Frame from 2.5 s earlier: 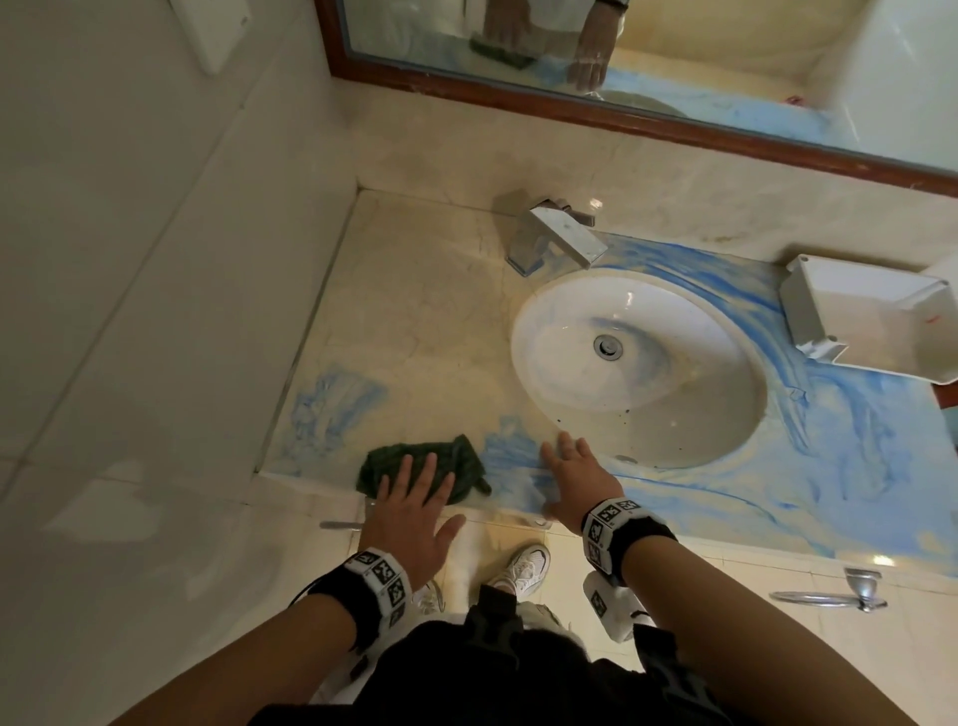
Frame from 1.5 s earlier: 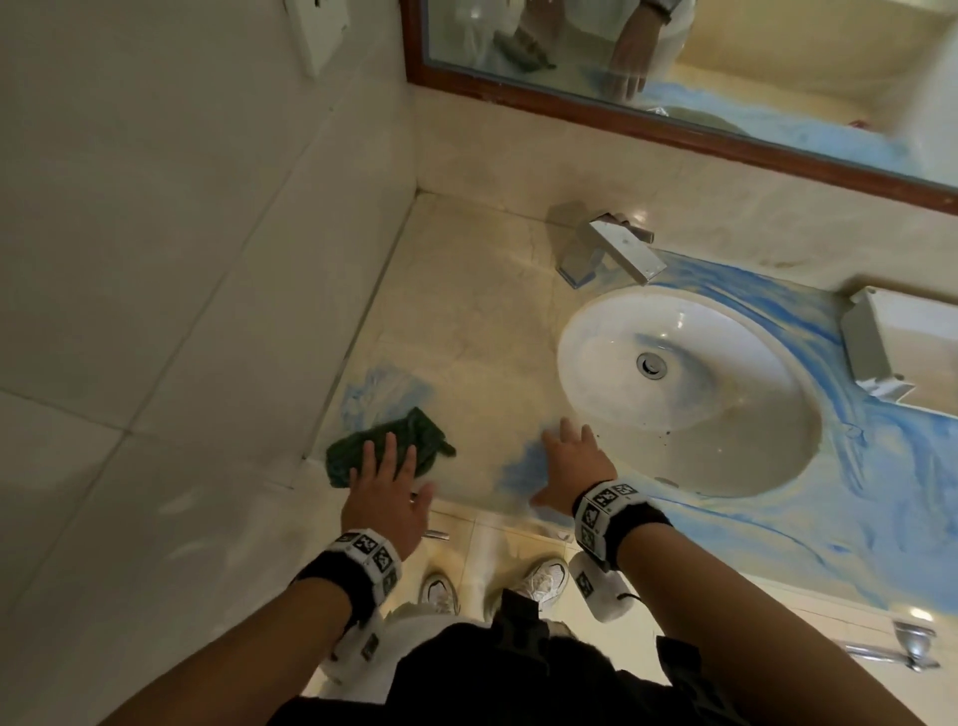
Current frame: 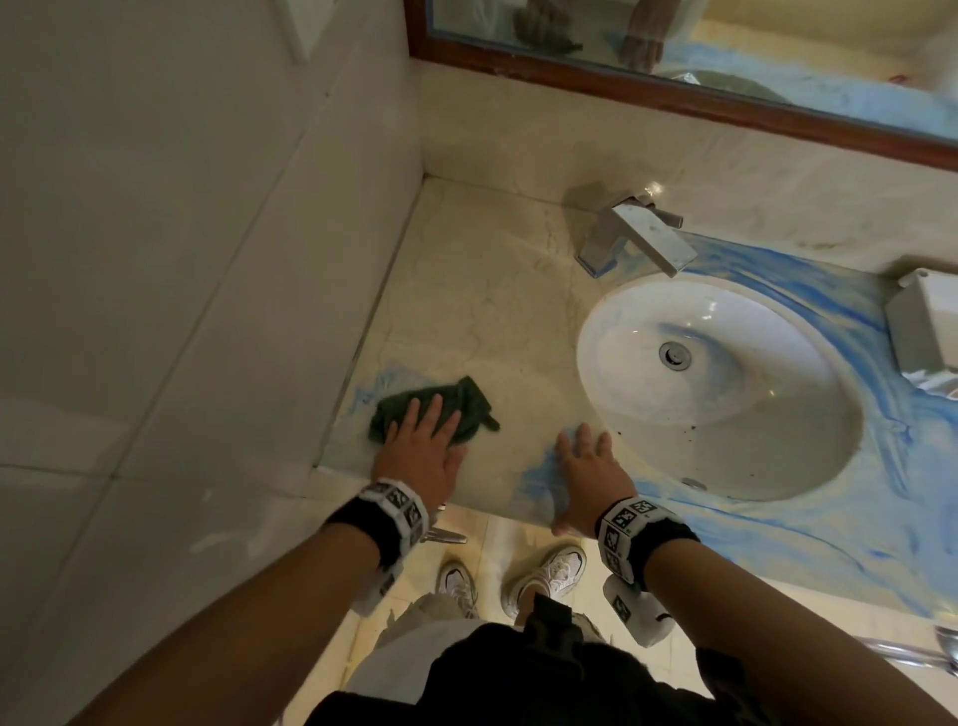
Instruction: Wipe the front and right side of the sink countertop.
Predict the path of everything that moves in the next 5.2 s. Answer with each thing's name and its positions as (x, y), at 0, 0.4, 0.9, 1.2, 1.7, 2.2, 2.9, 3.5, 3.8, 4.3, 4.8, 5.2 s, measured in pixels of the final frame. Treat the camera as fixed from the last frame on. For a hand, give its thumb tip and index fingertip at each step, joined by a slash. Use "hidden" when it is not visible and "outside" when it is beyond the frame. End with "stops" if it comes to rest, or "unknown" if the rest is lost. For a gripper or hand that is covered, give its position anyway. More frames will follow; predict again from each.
dark green cleaning cloth: (433, 412) (455, 437) (401, 386) (394, 429) (389, 370) (408, 438) (398, 458) (418, 452) (378, 440) (410, 461) (438, 477) (453, 474)
left hand: (460, 443)/(453, 411) (483, 474)/(478, 443) (433, 420)/(421, 389) (429, 462)/(417, 428) (417, 396)/(404, 368) (435, 472)/(429, 445) (433, 491)/(418, 471) (447, 499)/(440, 474) (406, 471)/(400, 443) (428, 497)/(429, 464) (450, 516)/(456, 469) (481, 529)/(479, 471)
right hand: (554, 530)/(564, 428) (554, 528)/(563, 427) (554, 528)/(563, 428) (552, 528)/(563, 428) (552, 530)/(562, 430) (555, 529)/(562, 429) (553, 527)/(562, 427) (553, 529)/(561, 430) (555, 529)/(563, 428) (554, 529)/(562, 428) (555, 528)/(562, 427) (619, 541)/(630, 448)

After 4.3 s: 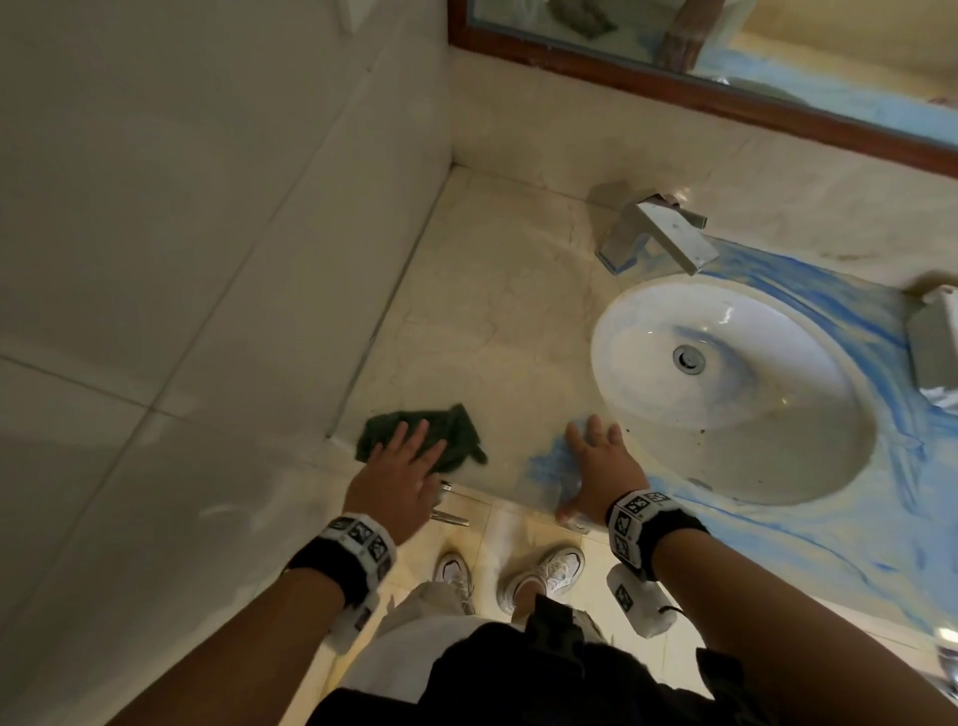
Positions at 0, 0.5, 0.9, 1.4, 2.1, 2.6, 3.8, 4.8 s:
dark green cleaning cloth: (421, 439) (447, 456) (462, 454) (452, 445) (555, 476) (505, 465) (496, 451) (601, 478)
left hand: (436, 473)/(439, 444) (457, 495)/(464, 451) (485, 510)/(487, 454) (490, 499)/(476, 442) (588, 541)/(572, 475) (539, 522)/(521, 457) (489, 507)/(513, 447) (623, 537)/(613, 496)
right hand: (558, 516)/(572, 419) (559, 515)/(572, 418) (622, 533)/(639, 443) (708, 565)/(713, 479) (712, 567)/(717, 493) (722, 576)/(724, 503) stops

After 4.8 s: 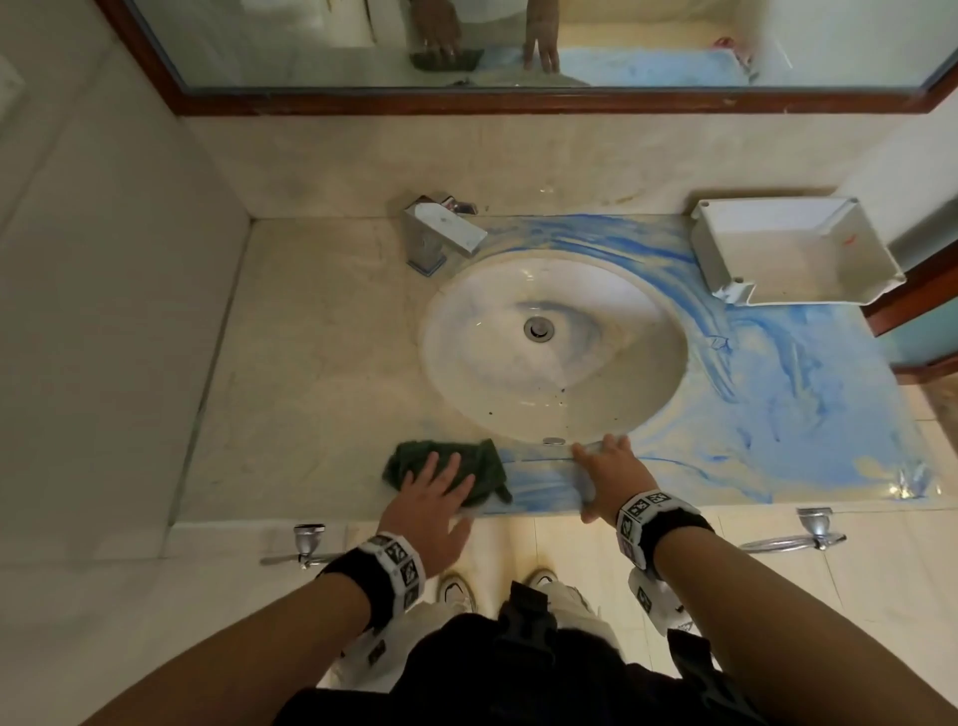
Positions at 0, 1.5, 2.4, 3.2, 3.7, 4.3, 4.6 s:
dark green cleaning cloth: (446, 469) (427, 470) (435, 412) (437, 428) (362, 436) (359, 484) (398, 499)
left hand: (471, 517)/(470, 481) (444, 503)/(449, 480) (481, 432)/(475, 409) (465, 467)/(465, 445) (399, 466)/(397, 443) (396, 525)/(392, 508) (417, 551)/(422, 524)

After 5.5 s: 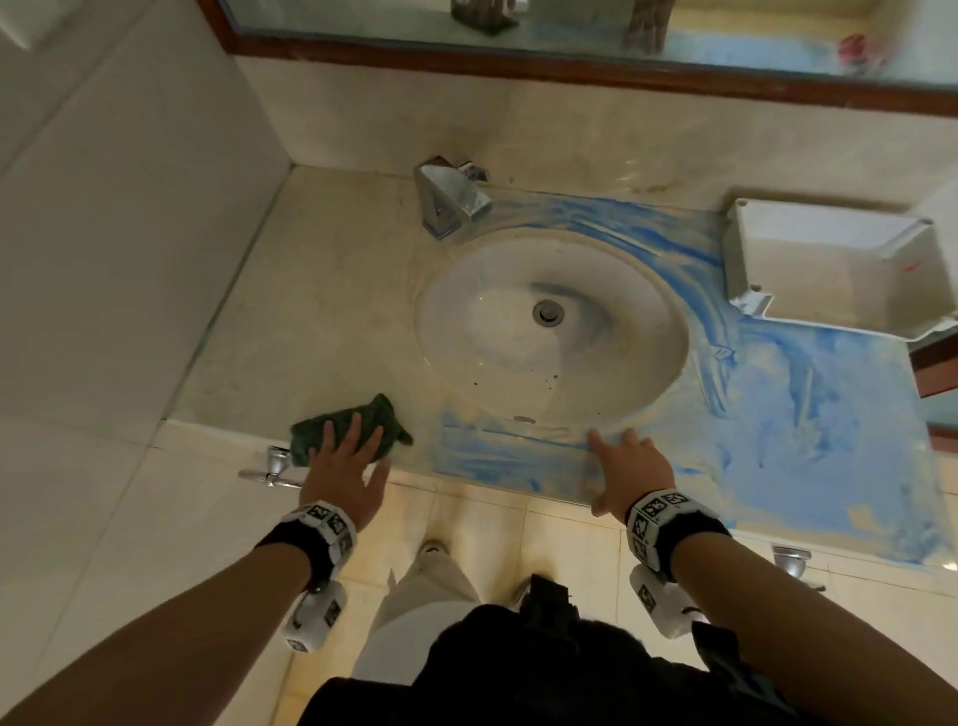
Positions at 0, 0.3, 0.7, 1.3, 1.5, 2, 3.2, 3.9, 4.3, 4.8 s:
dark green cleaning cloth: (347, 431) (388, 437) (408, 410) (409, 407) (423, 430) (457, 443) (476, 460) (435, 460) (404, 433) (388, 435)
left hand: (390, 463)/(381, 440) (412, 467)/(412, 442) (449, 433)/(436, 413) (441, 434)/(433, 413) (445, 465)/(446, 446) (478, 479)/(486, 452) (500, 495)/(498, 473) (452, 497)/(457, 479) (428, 461)/(427, 441) (409, 458)/(408, 437)

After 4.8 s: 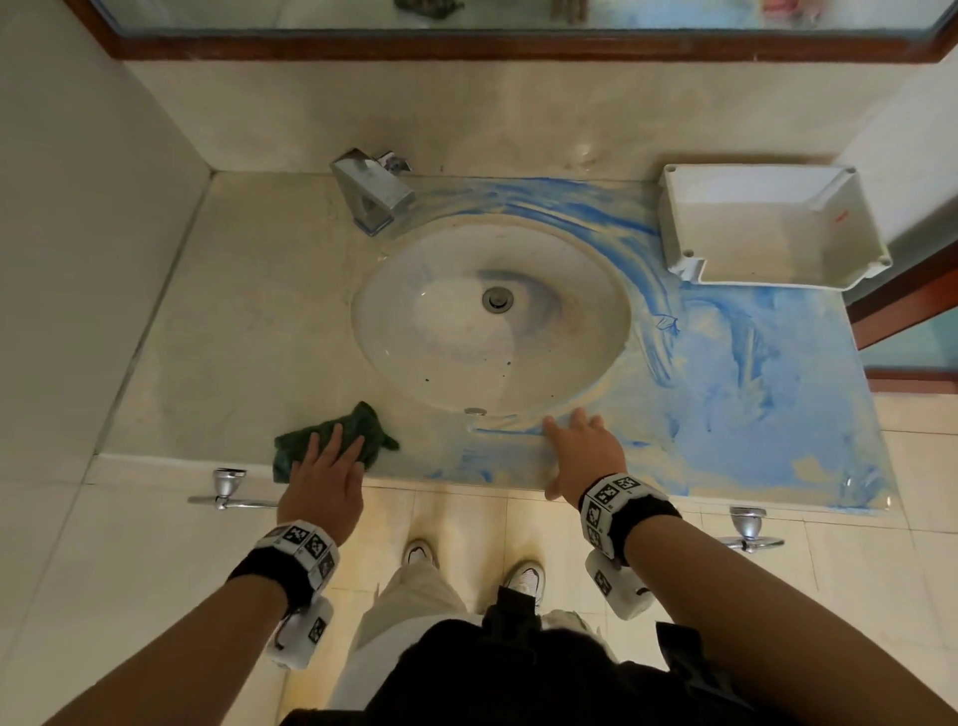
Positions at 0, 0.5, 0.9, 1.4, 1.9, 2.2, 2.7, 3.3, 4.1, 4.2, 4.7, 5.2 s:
dark green cleaning cloth: (332, 443) (395, 457) (383, 452) (403, 462) (338, 447) (416, 449) (439, 424) (443, 452) (352, 436) (357, 453) (310, 437) (373, 464)
left hand: (356, 464)/(356, 442) (409, 489)/(421, 470) (412, 483)/(416, 465) (437, 490)/(416, 451) (381, 467)/(356, 432) (465, 491)/(444, 440) (480, 451)/(465, 412) (480, 476)/(468, 442) (379, 452)/(368, 422) (394, 473)/(377, 442) (339, 456)/(332, 424) (379, 499)/(395, 466)

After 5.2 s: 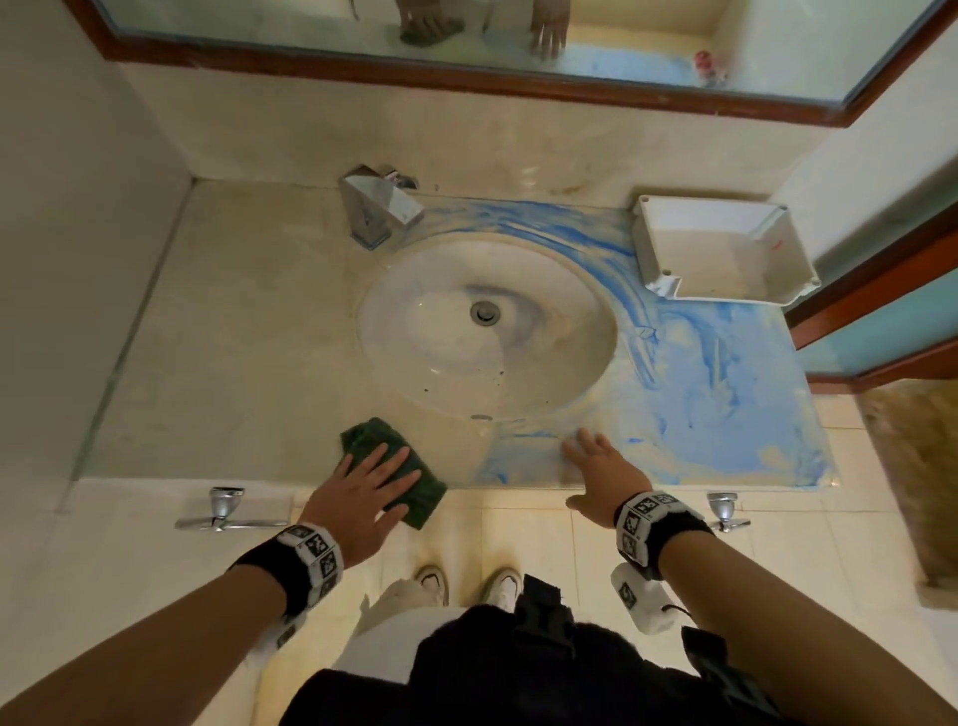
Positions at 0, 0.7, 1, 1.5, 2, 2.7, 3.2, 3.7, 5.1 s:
dark green cleaning cloth: (392, 472) (448, 475) (475, 473) (441, 473) (462, 472) (462, 473) (497, 460) (524, 439) (533, 451)
left hand: (403, 505)/(410, 473) (464, 517)/(471, 474) (507, 516)/(499, 474) (481, 493)/(460, 460) (487, 506)/(476, 462) (487, 515)/(476, 481) (518, 490)/(516, 456) (550, 454)/(544, 426) (554, 479)/(547, 452)
right hand: (567, 497)/(564, 437) (651, 464)/(658, 427) (669, 484)/(676, 443) (671, 484)/(680, 453) (688, 477)/(691, 455) (679, 481)/(686, 454) (655, 483)/(680, 459) stops

